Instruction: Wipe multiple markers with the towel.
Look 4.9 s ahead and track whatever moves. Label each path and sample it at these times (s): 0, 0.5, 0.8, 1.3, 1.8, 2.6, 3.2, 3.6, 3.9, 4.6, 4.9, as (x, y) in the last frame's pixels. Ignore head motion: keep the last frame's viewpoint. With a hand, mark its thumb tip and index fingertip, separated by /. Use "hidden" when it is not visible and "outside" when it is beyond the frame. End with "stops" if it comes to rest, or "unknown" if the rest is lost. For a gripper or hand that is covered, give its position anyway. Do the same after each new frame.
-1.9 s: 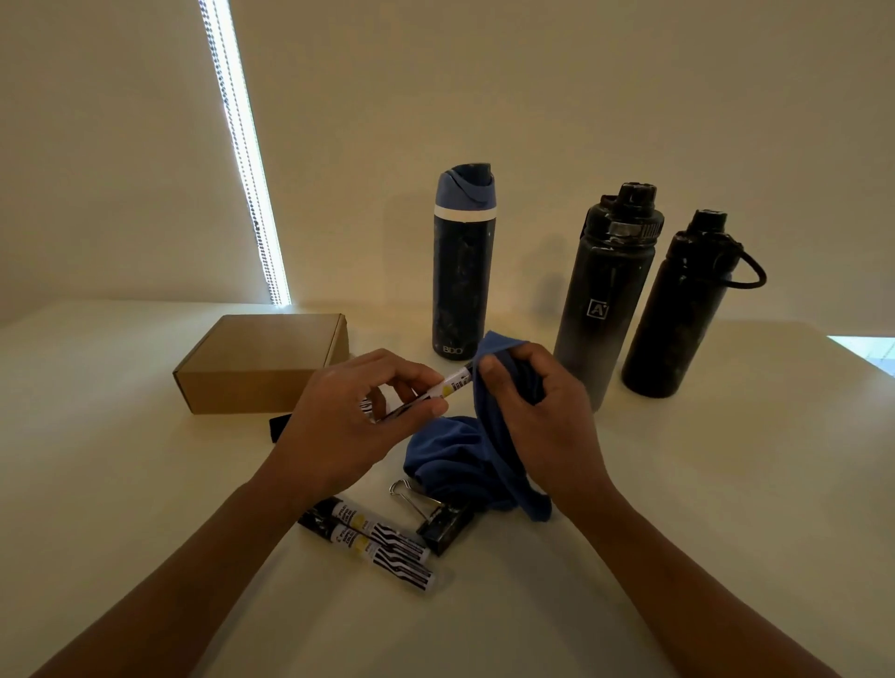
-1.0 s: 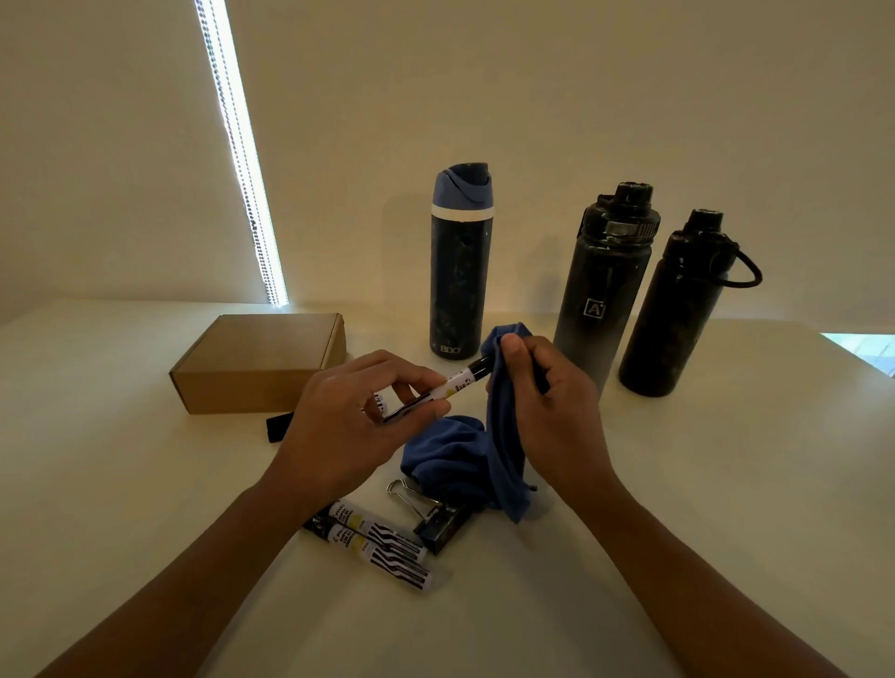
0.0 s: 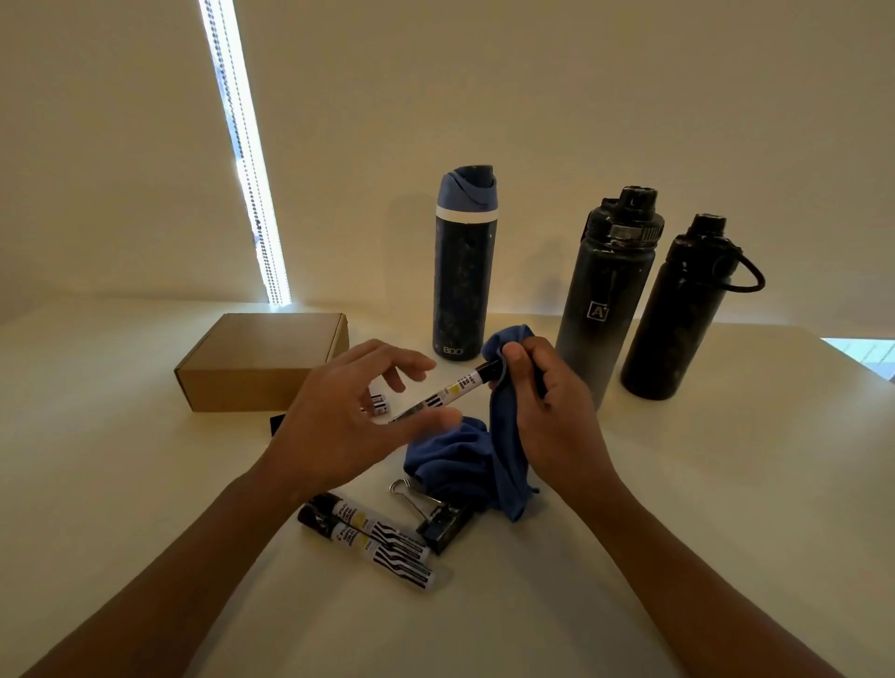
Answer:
blue towel: (478, 450) (480, 451) (480, 449) (474, 445) (483, 441) (440, 448) (429, 452) (426, 451) (427, 454) (428, 456) (437, 461)
striped marker with black cap: (447, 394) (448, 388) (449, 389) (458, 363) (492, 361) (442, 384) (423, 396) (417, 393) (427, 395) (425, 399) (407, 381)
left hand: (446, 409)/(432, 369) (435, 407)/(427, 391) (436, 410)/(425, 395) (438, 399)/(428, 392) (454, 468)/(453, 422) (416, 359)/(415, 386) (419, 362)/(403, 413) (388, 350)/(375, 406) (415, 373)/(412, 399) (407, 369)/(400, 404) (365, 349)/(376, 351)
right hand: (515, 352)/(500, 362) (507, 354)/(506, 361) (502, 357)/(505, 365) (490, 357)/(483, 341) (517, 331)/(494, 320) (445, 392)/(449, 409) (433, 442)/(436, 397) (435, 465)/(435, 399) (427, 435)/(437, 406) (435, 441)/(442, 408) (439, 421)/(451, 427)

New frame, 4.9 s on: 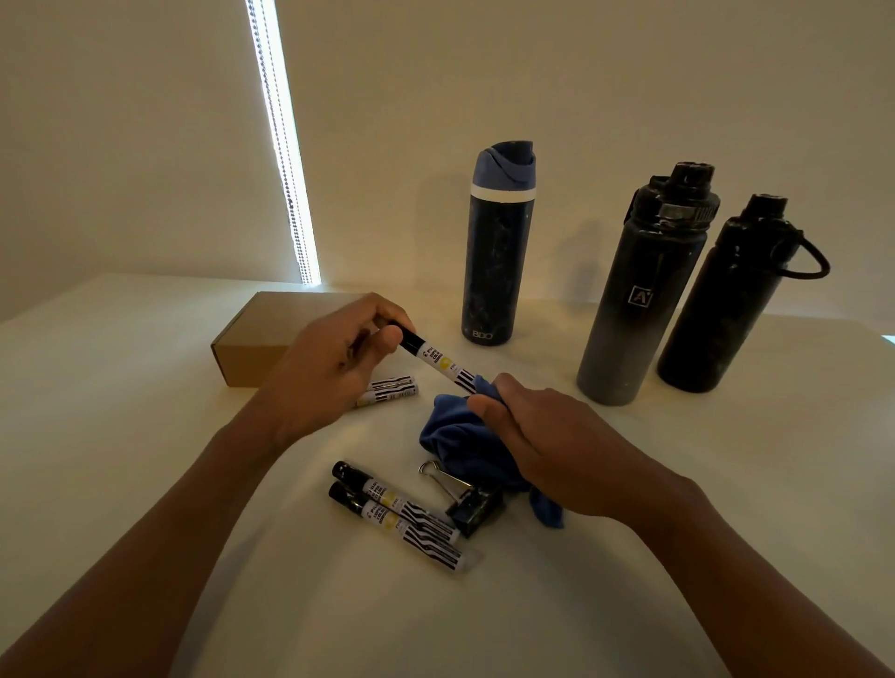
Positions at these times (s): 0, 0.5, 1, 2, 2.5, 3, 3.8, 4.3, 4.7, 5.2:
blue towel: (468, 445) (475, 449) (485, 445) (483, 445) (488, 445) (486, 445) (494, 429) (478, 433) (481, 429) (458, 437)
striped marker with black cap: (441, 362) (435, 371) (388, 389) (395, 375) (408, 372) (408, 372) (408, 372) (408, 372) (408, 372) hidden
striped marker with black cap: (396, 502) (396, 502) (396, 502) (396, 502) (396, 502) (391, 487) (413, 379) (413, 378) (445, 321) (420, 334)
left hand: (398, 329)/(409, 332) (396, 344)/(409, 342) (339, 382)/(346, 369) (367, 391)/(356, 378) (393, 428)/(390, 406) (393, 450)/(400, 426) (421, 385)/(416, 368) (433, 386)/(427, 355) (413, 342)/(412, 354) (426, 349)/(424, 351)
right hand: (472, 405)/(483, 411) (491, 425)/(493, 425) (496, 396)/(499, 408) (491, 393)/(503, 414) (494, 395)/(501, 381) (492, 397)/(498, 394) (533, 347)/(520, 350) (486, 394)/(487, 372) (511, 367)/(515, 349) (456, 410)/(464, 380)

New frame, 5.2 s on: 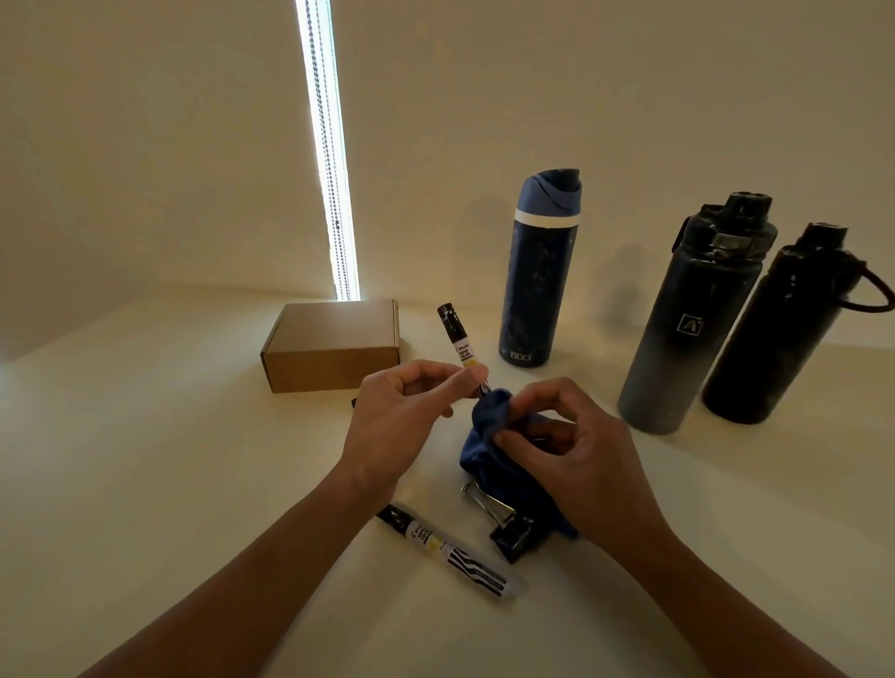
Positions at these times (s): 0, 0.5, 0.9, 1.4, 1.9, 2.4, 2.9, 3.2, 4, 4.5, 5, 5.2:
blue towel: (503, 461) (533, 452) (540, 430) (543, 438) (540, 445) (537, 444) stops
striped marker with black cap: (467, 356) (472, 354) (497, 377) (514, 388) (514, 395) (511, 399) (512, 397) (501, 399) (503, 397) (503, 398) (512, 396) (513, 398)
left hand: (474, 372)/(470, 373) (471, 366)/(464, 354) (490, 391)/(487, 373) (502, 399)/(501, 384) (504, 410)/(505, 392) (501, 413)/(500, 392) (505, 414)/(502, 390) (498, 414)/(491, 385) (500, 418)/(494, 387) (499, 421)/(492, 386) (488, 406)/(484, 378) (496, 411)/(489, 396)
right hand: (502, 434)/(510, 403) (562, 400)/(568, 383) (582, 391)/(585, 367) (596, 383)/(606, 366) (583, 386)/(571, 364) (577, 392)/(578, 356) (590, 377)/(581, 364) (561, 387)/(566, 361) (571, 382)/(567, 367) (572, 382)/(570, 363) (585, 383)/(575, 362) (569, 382)/(574, 356)

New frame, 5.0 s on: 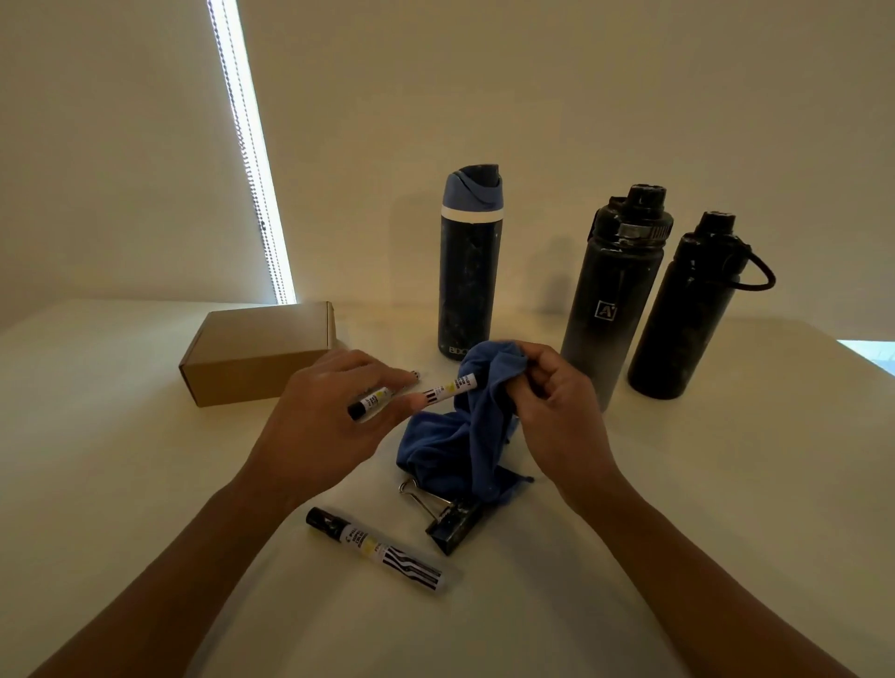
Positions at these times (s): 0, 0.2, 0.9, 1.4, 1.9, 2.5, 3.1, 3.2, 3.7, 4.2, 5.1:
blue towel: (466, 433) (464, 435) (490, 413) (475, 414) (483, 405) (461, 427) (429, 445) (427, 446) (436, 450) (440, 452) (448, 460)
striped marker with black cap: (446, 390) (444, 393) (480, 358) (476, 371) (464, 352) (480, 344) (415, 391) (414, 396) (426, 398) stops
left hand: (418, 402)/(414, 375) (426, 407)/(420, 393) (439, 436)/(441, 420) (401, 365)/(408, 358) (412, 387)/(417, 381) (403, 355)/(404, 369) (407, 372)/(404, 398) (413, 374)/(400, 405) (411, 377)/(408, 386) (394, 375)/(399, 386) (385, 384)/(391, 358)
right hand: (512, 373)/(503, 353) (497, 373)/(501, 347) (547, 333)/(545, 312) (540, 345)/(531, 329) (557, 338)/(543, 321) (495, 354)/(478, 351) (452, 456)/(453, 403) (456, 430)/(446, 400) (473, 465)/(472, 409) (471, 478)/(472, 407) (461, 414)/(453, 422)

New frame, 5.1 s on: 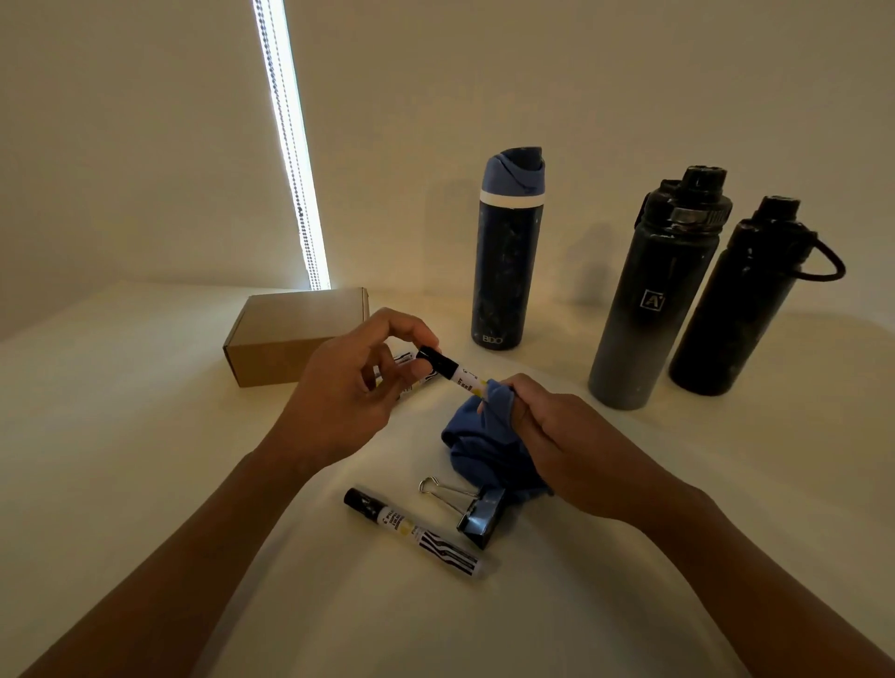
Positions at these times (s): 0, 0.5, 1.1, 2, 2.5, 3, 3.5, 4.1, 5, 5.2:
blue towel: (485, 447) (484, 442) (494, 441) (506, 442) (511, 436) (509, 437) (490, 444) (497, 434) (515, 427) (505, 430)
striped marker with black cap: (473, 383) (471, 372) (453, 367) (407, 379) (406, 378) (406, 378) (406, 378) hidden hidden hidden
striped marker with black cap: (411, 530) (411, 530) (411, 530) (411, 530) (411, 530) (424, 503) (425, 398) (458, 333) (440, 358) (452, 373)
left hand: (423, 370)/(429, 344) (425, 348)/(428, 341) (406, 347)/(409, 333) (404, 408)/(375, 406) (420, 425)/(411, 404) (423, 509)/(434, 482) (446, 404)/(440, 380) (440, 353)/(445, 355) (439, 368)/(441, 348) (454, 384)/(458, 357)
right hand: (499, 402)/(490, 410) (502, 392)/(496, 393) (511, 391)/(503, 411) (530, 374)/(520, 367) (540, 373)/(539, 346) (534, 370)/(527, 345) (496, 388)/(484, 368) (516, 377)/(515, 368) (545, 363)/(543, 321) (525, 374)/(526, 334)

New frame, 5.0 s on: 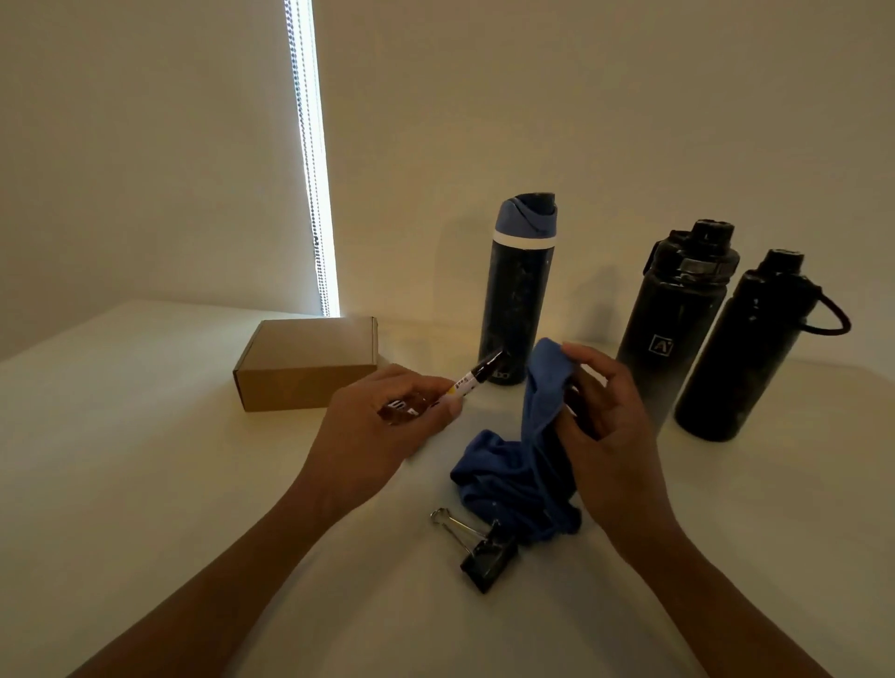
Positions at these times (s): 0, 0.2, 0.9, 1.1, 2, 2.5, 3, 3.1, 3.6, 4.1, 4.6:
blue towel: (524, 468) (515, 471) stops
striped marker with black cap: (452, 394) (462, 410) (464, 414) (461, 411) (472, 414) (474, 419) (470, 423) (472, 423) (487, 416) stops
left hand: (450, 404)/(453, 384) (464, 421)/(469, 393) (465, 426)/(469, 400) (462, 425)/(466, 398) (472, 432)/(471, 401) (472, 439)/(467, 404) (468, 442)/(465, 409) (472, 440)/(469, 409) (473, 425)/(458, 392) (467, 416)/(459, 402) (465, 425)/(463, 399)
right hand: (555, 404)/(555, 362) (536, 414)/(538, 374) (530, 422)/(532, 398) (543, 413)/(536, 397) (552, 398)/(536, 407) (544, 398)/(531, 410) (521, 401)/(517, 410) (546, 397)/(529, 411) (559, 398)/(542, 396) (552, 393)/(545, 388) (538, 394)/(540, 392)

